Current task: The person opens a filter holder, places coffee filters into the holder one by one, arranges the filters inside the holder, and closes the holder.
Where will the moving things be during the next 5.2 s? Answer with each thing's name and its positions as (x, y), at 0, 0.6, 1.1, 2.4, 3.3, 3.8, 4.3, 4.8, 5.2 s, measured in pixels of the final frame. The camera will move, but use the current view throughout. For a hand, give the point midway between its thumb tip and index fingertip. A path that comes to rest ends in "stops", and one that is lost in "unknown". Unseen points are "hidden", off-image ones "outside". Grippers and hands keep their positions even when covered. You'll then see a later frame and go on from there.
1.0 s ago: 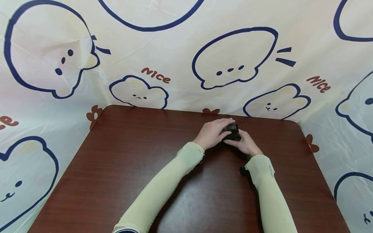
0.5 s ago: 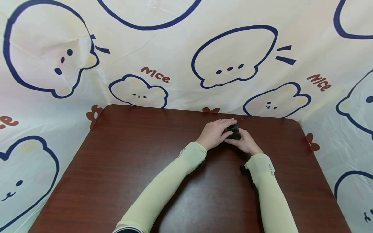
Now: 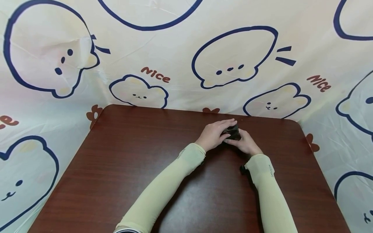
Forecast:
dark translucent coffee filter holder: (228, 133) (226, 132) (223, 132) (211, 137) (202, 140) stops
left hand: (230, 129) (226, 129) (217, 131) (209, 138) (198, 137) (198, 136) (197, 135) (198, 135) (194, 134)
right hand: (223, 135) (222, 135) (222, 136) (213, 131) (202, 130) stops

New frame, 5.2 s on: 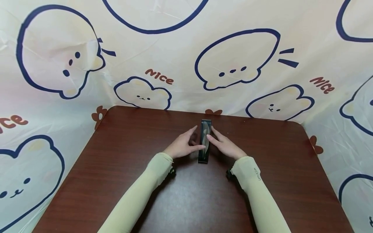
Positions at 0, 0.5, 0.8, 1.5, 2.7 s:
left hand: (196, 135) (154, 122) (129, 124) (121, 134) (124, 136)
right hand: (206, 130) (237, 123) (256, 124) (268, 133) (265, 136)

